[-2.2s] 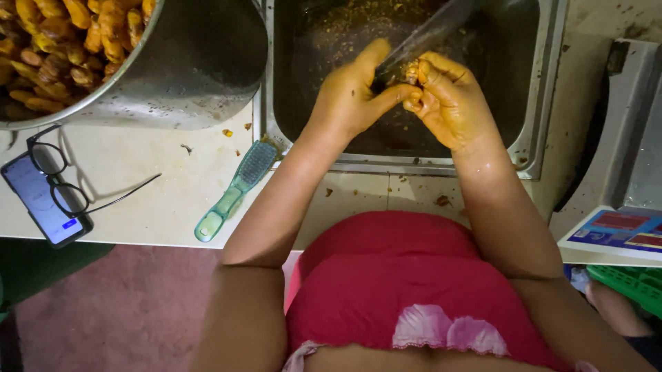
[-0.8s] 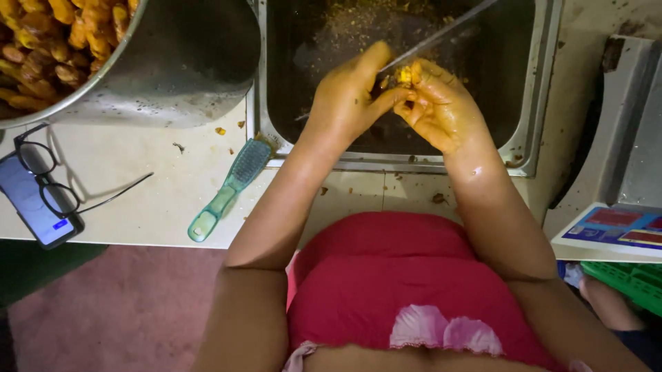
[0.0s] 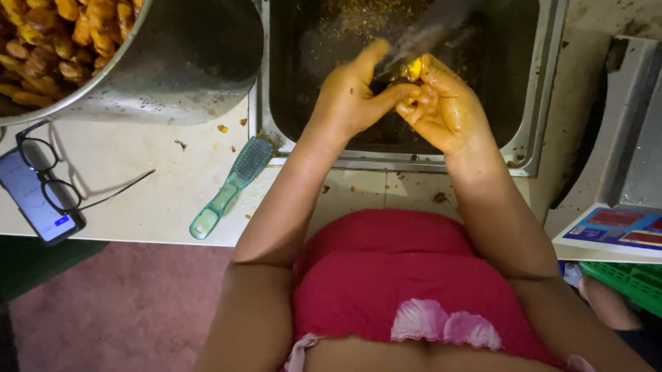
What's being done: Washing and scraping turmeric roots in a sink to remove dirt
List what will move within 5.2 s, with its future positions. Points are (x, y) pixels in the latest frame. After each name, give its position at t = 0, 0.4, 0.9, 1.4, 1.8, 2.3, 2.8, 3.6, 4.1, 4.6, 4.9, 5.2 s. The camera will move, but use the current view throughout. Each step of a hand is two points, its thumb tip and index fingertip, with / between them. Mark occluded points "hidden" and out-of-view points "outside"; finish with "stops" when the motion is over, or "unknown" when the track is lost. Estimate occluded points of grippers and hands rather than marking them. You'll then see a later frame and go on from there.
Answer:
long steel knife: (398, 58) (415, 71) (399, 63) (360, 33) (362, 43) (364, 51) (362, 36) (357, 41) (361, 38) (380, 57) (378, 46) (362, 33)
small turmeric root: (414, 68) (409, 63) (409, 65) (428, 45) (421, 24) hidden hidden hidden hidden hidden hidden hidden
small dark-handled tool: hidden hidden hidden hidden hidden hidden hidden hidden (404, 92) (414, 77) (395, 83) hidden
left hand: (414, 89)/(391, 64) (405, 88)/(407, 60) (408, 83)/(398, 64) (376, 59)/(354, 32) (352, 85)/(353, 76) (369, 78)/(357, 67) (355, 60)/(358, 44) (348, 60)/(354, 46) (361, 51)/(365, 38) (394, 74)/(388, 62) (391, 62)/(384, 60) (372, 44)/(373, 43)
right hand: (419, 73)/(421, 67) (413, 61)/(409, 53) (413, 64)/(409, 53) (426, 45)/(426, 51) (422, 23)/(420, 27) unknown

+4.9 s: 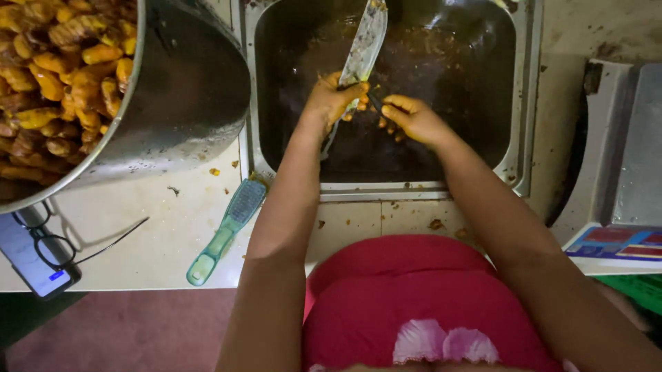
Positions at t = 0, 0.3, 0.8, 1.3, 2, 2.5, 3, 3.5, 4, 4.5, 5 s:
long steel knife: (356, 70) (339, 59) (327, 61) (333, 60) (369, 86) (354, 92) (360, 82) (370, 79) (379, 89) (367, 83) (378, 85)
small turmeric root: hidden hidden hidden hidden (397, 117) (414, 96) (395, 97) (390, 89) (392, 104) (386, 88) (391, 98)
left hand: (370, 85)/(363, 83) (350, 69)/(351, 67) (340, 58)/(338, 55) (344, 64)/(341, 64) (381, 107)/(371, 86) (362, 102)/(345, 101) (362, 94)/(363, 83) (390, 99)/(369, 72) (386, 100)/(384, 82) (389, 100)/(368, 71) (389, 96)/(386, 76)
right hand: (384, 109)/(381, 108) (419, 41)/(421, 49) (397, 44)/(390, 49) (372, 167)/(363, 164) (418, 73)/(371, 95) (410, 92)/(415, 89) (400, 80)/(392, 86) (392, 82)/(385, 80) (384, 86)/(387, 90) (389, 81)/(385, 78) (385, 90)/(380, 81)

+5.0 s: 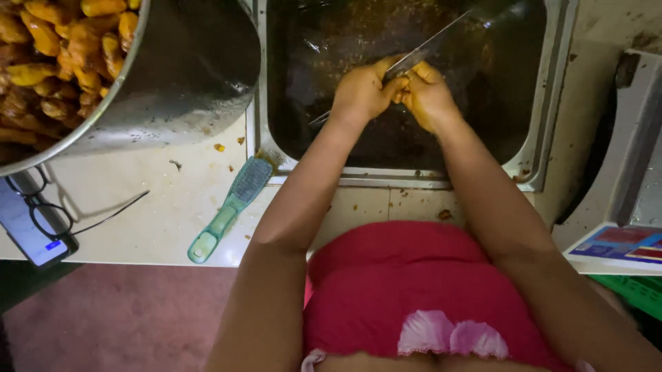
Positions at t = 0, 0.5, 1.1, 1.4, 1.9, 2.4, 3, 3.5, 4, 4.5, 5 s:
small turmeric root: (404, 83) (405, 74) (405, 66) (401, 75) (403, 73) (400, 73) (402, 73) (402, 73) (407, 75) (404, 78) (402, 77)
left hand: (403, 80)/(401, 58) (403, 79)/(395, 51) (406, 80)/(386, 62) (405, 88)/(389, 62) (401, 83)/(390, 58) (403, 86)/(382, 67) (407, 80)/(390, 66) (400, 85)/(385, 62) (403, 83)/(398, 58) (401, 88)/(402, 65) (403, 90)/(390, 56)
right hand: (399, 74)/(395, 63) (402, 64)/(398, 61) (408, 66)/(407, 52) (403, 76)/(405, 70) (404, 73)/(403, 64) (404, 73)/(404, 66) (410, 67)/(411, 60) (407, 72)/(407, 61) (407, 71)/(404, 60) (403, 77)/(406, 73) (406, 76)/(399, 67)

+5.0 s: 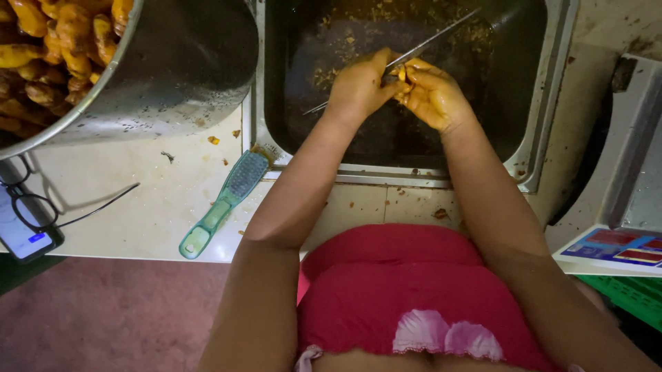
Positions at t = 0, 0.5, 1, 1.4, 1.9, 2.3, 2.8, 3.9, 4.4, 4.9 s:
long steel knife: (394, 63) (395, 74) (387, 66) (396, 70) (391, 74) (375, 59) (365, 52) (382, 62) (351, 17) (347, 26)
left hand: (402, 88)/(390, 53) (400, 89)/(399, 68) (404, 90)/(383, 69) (402, 87)/(397, 63) (397, 92)/(388, 67) (383, 74)/(370, 60) (366, 66)/(363, 49) (391, 75)/(382, 62) (364, 31)/(347, 28) (358, 38)/(343, 25)
right hand: (405, 74)/(399, 64) (401, 78)/(394, 65) (401, 78)/(399, 70) (404, 76)/(401, 63) (398, 82)/(394, 67) (402, 70)/(405, 63) (400, 70)/(402, 60) (397, 70)/(390, 70) outside unknown

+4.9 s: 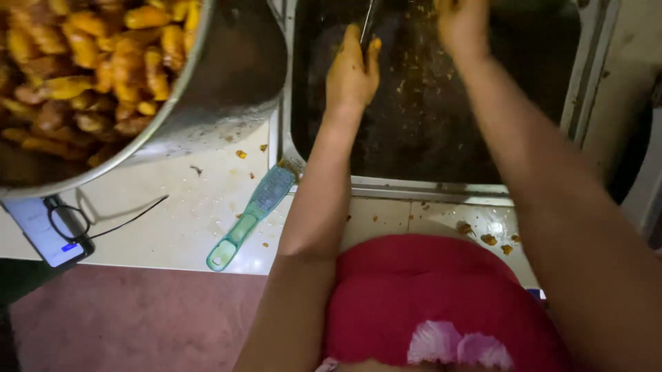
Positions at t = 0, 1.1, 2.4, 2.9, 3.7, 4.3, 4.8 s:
long steel knife: (364, 33) (365, 53) (360, 88) (378, 70) (392, 77) (394, 76) (401, 87)
knobby brown turmeric root: hidden hidden (411, 101) (406, 89) (409, 86) (409, 80) (412, 91)
left hand: (376, 45)/(360, 32) (376, 60)/(360, 44) (357, 96)/(357, 86) (397, 77)/(393, 72) (412, 100)/(391, 64) (412, 95)/(393, 67) (408, 97)/(403, 73)

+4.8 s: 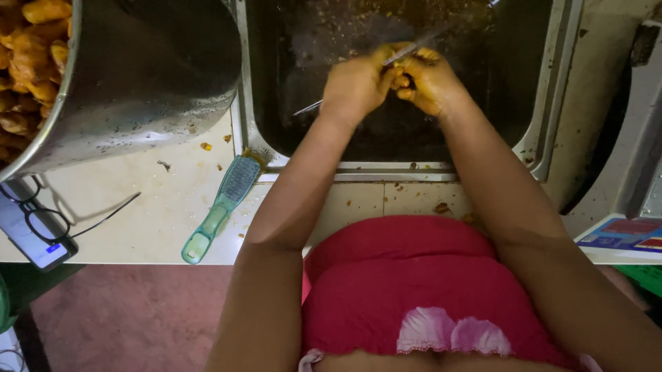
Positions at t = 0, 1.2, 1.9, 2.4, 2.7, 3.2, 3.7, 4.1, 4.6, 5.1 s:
long steel knife: (388, 62) (380, 50) (380, 50) (397, 62) (390, 55) (385, 56) (399, 64) (386, 58) (388, 58) (396, 59)
knobby brown turmeric root: (400, 66) (396, 56) (395, 52) (403, 52) (403, 55) (401, 57) (404, 56) (398, 58) (401, 60) (410, 63)
left hand: (396, 72)/(389, 46) (404, 72)/(379, 37) (401, 70)/(377, 40) (404, 69)/(394, 51) (405, 70)/(385, 50) (409, 76)/(381, 41) (411, 77)/(400, 53) (410, 72)/(390, 52) (406, 79)/(385, 45) (407, 71)/(402, 46)
right hand: (394, 57)/(397, 57) (398, 54)/(395, 49) (400, 50)/(392, 48) (402, 49)/(402, 56) (403, 54)/(400, 47) (403, 51)/(399, 57) (402, 59)/(411, 61) (398, 57)/(403, 55) (404, 54)/(406, 56) (408, 56)/(409, 57)

